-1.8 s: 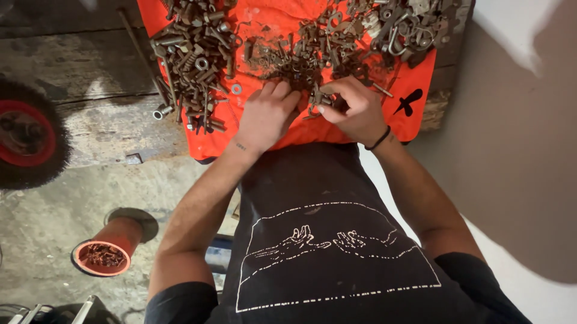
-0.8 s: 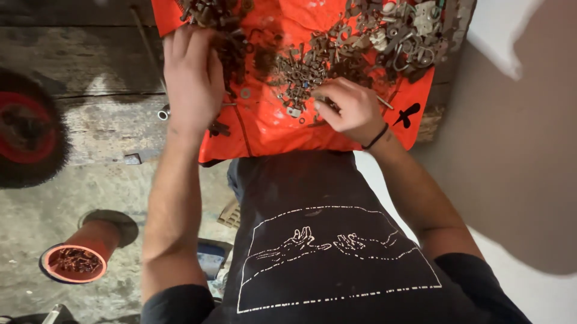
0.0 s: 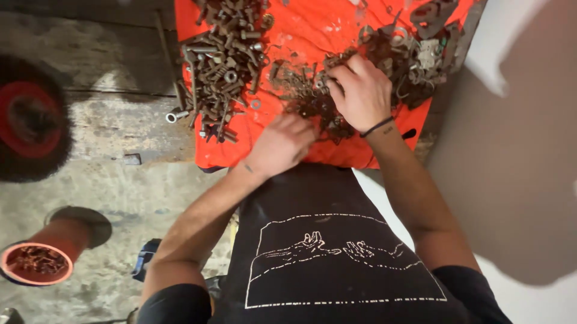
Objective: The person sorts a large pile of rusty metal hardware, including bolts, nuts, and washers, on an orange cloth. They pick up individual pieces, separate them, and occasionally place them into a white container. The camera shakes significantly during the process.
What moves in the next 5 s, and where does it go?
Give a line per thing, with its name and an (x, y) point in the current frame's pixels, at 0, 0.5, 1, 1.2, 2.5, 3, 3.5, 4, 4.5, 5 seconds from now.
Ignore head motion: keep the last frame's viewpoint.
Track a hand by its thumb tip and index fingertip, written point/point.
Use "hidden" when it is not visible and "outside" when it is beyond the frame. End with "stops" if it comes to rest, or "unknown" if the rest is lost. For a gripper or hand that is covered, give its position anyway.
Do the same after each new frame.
left hand: (306, 142)/(312, 131) (303, 151)/(308, 140) (291, 108)/(290, 86) (277, 90)/(281, 69) (305, 110)/(307, 104) (303, 115)/(311, 106) (260, 71)/(256, 57) (262, 99)/(259, 86) (279, 127)/(277, 114) (276, 81)/(287, 68)
right hand: (329, 84)/(334, 76) (303, 37)/(306, 23) (319, 96)/(320, 84) (313, 95)/(314, 88) (324, 95)/(324, 88) (323, 109)/(324, 101) (337, 79)/(337, 67) (310, 72)/(321, 62) (307, 51)/(306, 38) (323, 86)/(321, 74)

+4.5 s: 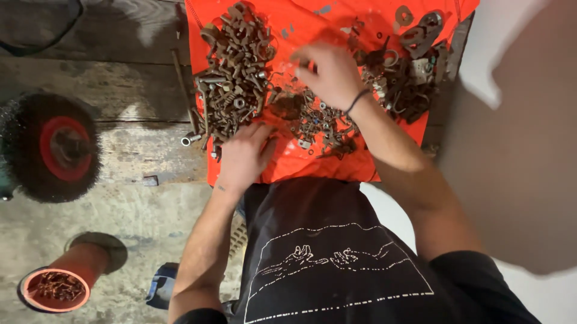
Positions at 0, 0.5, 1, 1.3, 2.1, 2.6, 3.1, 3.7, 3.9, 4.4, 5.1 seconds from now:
left hand: (274, 142)/(272, 130) (270, 100)/(278, 88) (238, 78)/(236, 63) (276, 131)/(278, 111) (289, 136)/(286, 121) (298, 145)/(295, 134) (295, 145)/(290, 132) (319, 96)/(321, 85) (320, 96)/(319, 89) (320, 111)/(317, 99) (322, 124)/(323, 113)
right hand: (296, 72)/(294, 61) (312, 102)/(310, 92) (326, 123)/(328, 116) (299, 144)/(302, 135) (329, 94)/(335, 76) (284, 59)/(288, 36) (342, 99)/(343, 88) (332, 100)/(336, 92) (343, 114)/(340, 98) (388, 90)/(394, 78) (347, 117)/(349, 106)

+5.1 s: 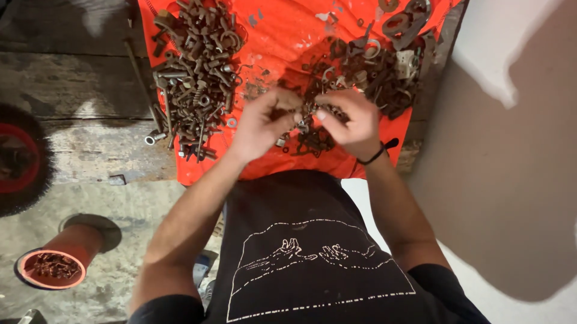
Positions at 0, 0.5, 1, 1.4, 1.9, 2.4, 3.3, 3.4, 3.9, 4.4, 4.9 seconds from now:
small bolt with nut: hidden hidden hidden (308, 91) (295, 146) (296, 153) hidden hidden hidden hidden hidden
left hand: (297, 118)/(297, 106) (233, 96)/(229, 84) (260, 120)/(258, 109) (277, 129)/(277, 113) (285, 154)/(283, 142) (285, 159)/(286, 150) (200, 83)/(195, 71) (200, 81)/(193, 69) (251, 126)/(249, 112) (290, 151)/(292, 138) (286, 159)/(287, 148)
right hand: (323, 111)/(324, 98) (322, 80)/(324, 71) (310, 77)/(314, 67) (314, 93)/(311, 86) (303, 152)/(305, 140) (303, 149)/(302, 140) (314, 90)/(315, 82) (324, 82)/(326, 73) (324, 81)/(327, 75) (303, 64)/(301, 53) (298, 86)/(299, 80)

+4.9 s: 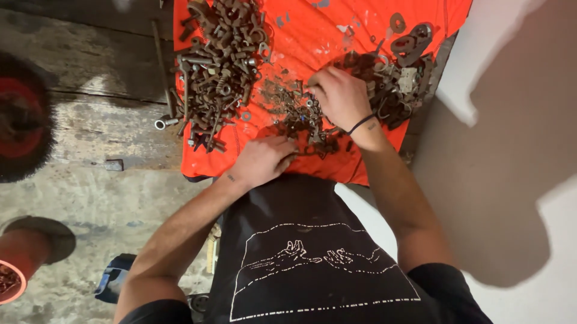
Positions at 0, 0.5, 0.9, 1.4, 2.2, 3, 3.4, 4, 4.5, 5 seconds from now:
left hand: (289, 160)/(292, 149) (288, 159)/(292, 149) (288, 155)/(292, 146) (275, 107)/(276, 93) (356, 86)/(365, 73) (281, 126)/(280, 115) (265, 144)/(263, 136) (284, 147)/(293, 133) (283, 165)/(292, 147) (285, 101)/(288, 90)
right hand: (311, 89)/(313, 84) (299, 85)/(303, 74) (293, 43)/(300, 19) (296, 105)/(298, 95) (301, 127)/(306, 118) (305, 119)/(305, 108) (304, 115)/(305, 111) (315, 146)/(315, 139) (319, 146)/(321, 141) (393, 94)/(398, 86)

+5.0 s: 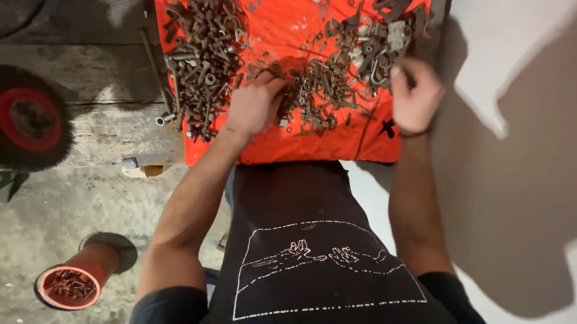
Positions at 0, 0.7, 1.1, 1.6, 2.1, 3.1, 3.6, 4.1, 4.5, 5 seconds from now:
small dark screw: hidden hidden hidden hidden hidden hidden hidden (311, 117) (303, 129) (217, 90)
left hand: (281, 97)/(283, 85) (293, 102)/(288, 98) (270, 107)/(269, 102) (221, 93)/(215, 82) (297, 107)/(299, 102) (216, 77)/(211, 67) (271, 121)/(269, 107) (294, 137)/(295, 123) (300, 134)/(304, 125) (220, 92)/(218, 83)
right hand: (396, 71)/(400, 62) (316, 107)/(316, 99) (303, 105)/(303, 90) (304, 93)/(309, 89) (325, 108)/(325, 103) (319, 125)/(314, 119) (316, 118)/(318, 115) (316, 120)/(316, 116) (311, 135)/(311, 129) (310, 132)/(312, 124)

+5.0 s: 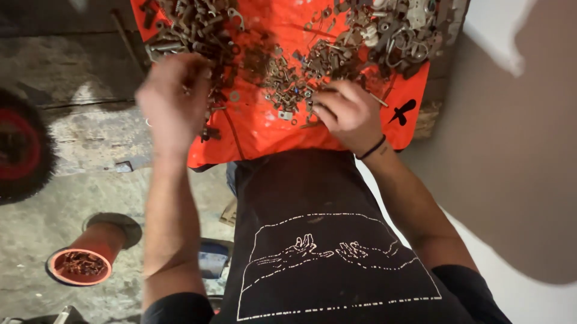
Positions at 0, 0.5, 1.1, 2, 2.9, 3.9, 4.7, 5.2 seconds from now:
handful of small rusty bolts: hidden hidden hidden hidden (279, 142) (303, 133) (294, 133) (284, 130)
left hand: (210, 75)/(207, 65) (199, 77)/(195, 66) (275, 116)/(270, 104) (259, 85)/(259, 69) (279, 138)/(287, 126) (309, 136)/(309, 130) (265, 110)/(312, 106) (268, 115)/(295, 98)
right hand: (314, 110)/(316, 101) (305, 104)/(306, 90) (308, 84)/(311, 79) (315, 93)/(315, 85) (338, 126)/(338, 117) (328, 119)/(336, 114) (325, 116)/(328, 106) (327, 114)/(327, 97)

